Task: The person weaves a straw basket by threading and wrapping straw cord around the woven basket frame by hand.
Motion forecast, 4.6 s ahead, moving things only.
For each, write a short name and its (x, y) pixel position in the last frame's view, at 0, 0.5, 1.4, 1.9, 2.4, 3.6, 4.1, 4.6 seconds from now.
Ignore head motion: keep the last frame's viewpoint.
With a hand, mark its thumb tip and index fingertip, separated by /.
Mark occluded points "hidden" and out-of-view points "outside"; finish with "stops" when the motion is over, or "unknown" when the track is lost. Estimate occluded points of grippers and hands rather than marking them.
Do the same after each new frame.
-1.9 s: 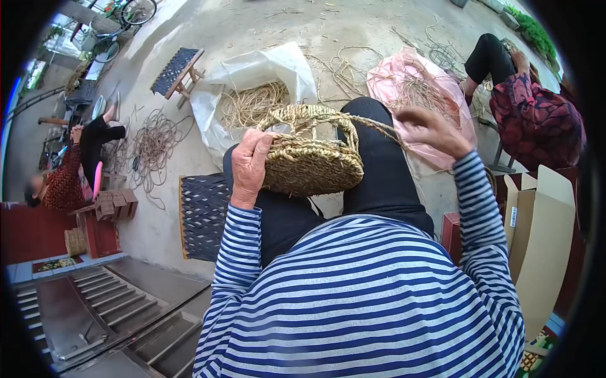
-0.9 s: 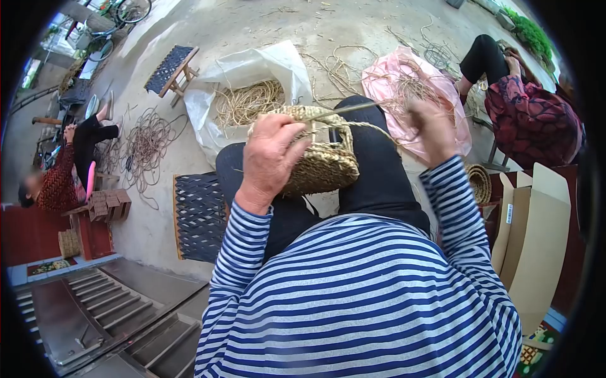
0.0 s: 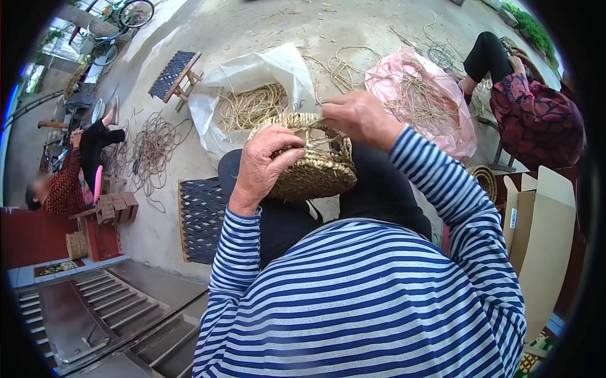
woven straw basket: (309, 159) (312, 152) (314, 153) (314, 156) (284, 151) (299, 152) (293, 158) (296, 153)
twisted straw cord: (320, 121) (365, 131) (371, 126) (337, 124) (319, 68) (269, 126) (261, 80) (202, 90)
left hand: (302, 153)/(300, 144) (304, 145)/(301, 137) (302, 143)/(299, 132) (314, 149)/(314, 136) (242, 146)/(240, 135) (256, 141)/(257, 137) (254, 142)/(255, 140) (254, 135)/(254, 133)
right hand: (329, 124)/(335, 116) (438, 108)/(445, 92) (484, 129)/(485, 128) (353, 128)/(349, 100) (389, 60)/(389, 59) (377, 81)/(374, 77) (288, 147)/(281, 143) (293, 133)/(286, 126)

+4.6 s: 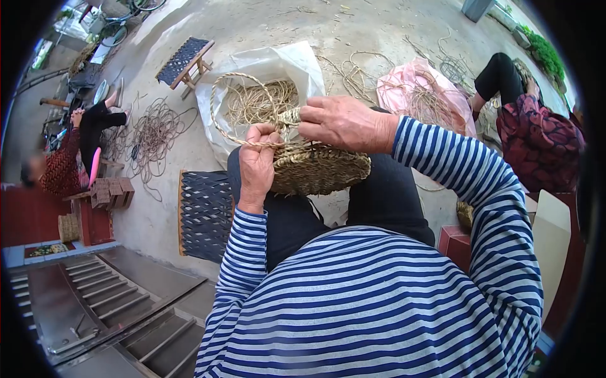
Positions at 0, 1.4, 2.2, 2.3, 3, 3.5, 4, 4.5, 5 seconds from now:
woven straw basket: (317, 157) (322, 149) (324, 151) (329, 154) (337, 148) (330, 146) (327, 146) (329, 148) (323, 153)
twisted straw cord: (225, 79) (236, 86) (397, 151) (392, 150) (376, 135) (406, 146) (355, 139) (400, 131) (381, 111)
left hand: (274, 133)/(274, 131) (272, 131)/(272, 126) (287, 137)/(288, 132) (300, 138)/(296, 126) (345, 150)/(337, 127) (343, 155)/(333, 131) (312, 168)/(301, 145) (314, 164)/(299, 142) (310, 168)/(294, 147)
right hand: (317, 136)/(311, 127) (362, 140)/(345, 111) (430, 169)/(430, 164) (426, 153)/(425, 144) (387, 136)/(389, 137) (454, 149)/(453, 146) (358, 142)/(367, 140) (450, 118)/(450, 112) (419, 104)/(415, 107)

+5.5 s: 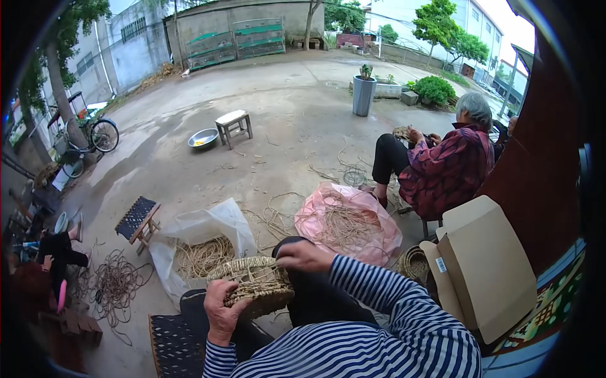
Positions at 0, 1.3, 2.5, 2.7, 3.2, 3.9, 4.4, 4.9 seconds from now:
woven straw basket: (253, 285) (249, 279) (242, 273) (240, 274) (241, 273) (242, 272) (242, 270) (247, 267)
twisted straw cord: (275, 263) (300, 256) (244, 208) (240, 222) (170, 249) (294, 252) (301, 233) (262, 244)
left hand: (251, 299)/(235, 286) (267, 274)/(263, 271) (213, 262)/(216, 265) (211, 263)/(214, 265) (211, 263)/(215, 265) (224, 268)/(224, 267) (252, 267)/(245, 258) (254, 268)/(250, 260)
right hand: (280, 260)/(281, 255) (326, 245)/(325, 242) (238, 268)/(236, 264) (235, 269)/(234, 264) (258, 257)/(252, 253) (330, 256)/(325, 247) (353, 200)/(351, 203) (264, 249)/(260, 237)

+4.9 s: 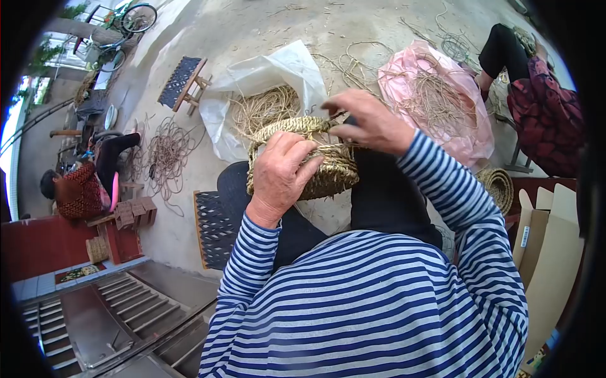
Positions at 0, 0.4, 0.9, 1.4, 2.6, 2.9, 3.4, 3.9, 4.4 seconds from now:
woven straw basket: (307, 158) (303, 157) (307, 157) (290, 162) (298, 162) (291, 163) (286, 172) (293, 163) (294, 164)
twisted straw cord: (335, 119) (416, 115) (334, 125) (349, 146) (270, 98) (308, 60) (264, 81) (392, 132) (315, 134)
left hand: (319, 159)/(313, 148) (317, 158)/(310, 146) (317, 156)/(310, 144) (320, 152)/(315, 146) (253, 150)/(255, 145) (253, 150)/(254, 145) (252, 150)/(252, 144) (261, 153)/(263, 146) (263, 162)/(264, 156)
right hand: (339, 128)/(334, 107) (508, 104)/(503, 104) (349, 123)/(348, 120) (367, 156)/(359, 136) (293, 141)/(272, 132) (290, 159)/(275, 151) (287, 152)/(278, 149) (471, 138)/(467, 133) (341, 130)/(346, 128)

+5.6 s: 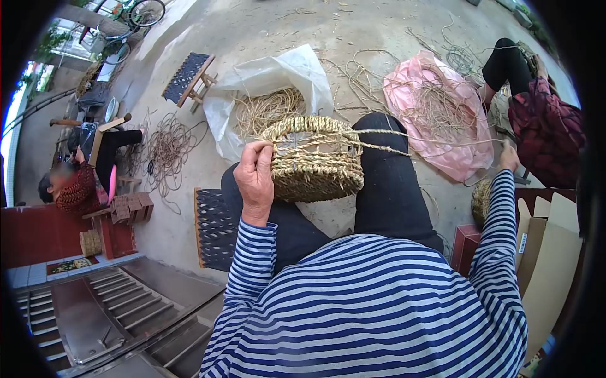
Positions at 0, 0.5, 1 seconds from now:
twisted straw cord: (407, 138) (360, 140) (363, 147)
left hand: (269, 148)/(268, 146) (314, 149)/(310, 137) (332, 152)/(328, 141)
right hand: (502, 136)/(503, 137) (374, 123)/(375, 124) (383, 154)/(381, 141)

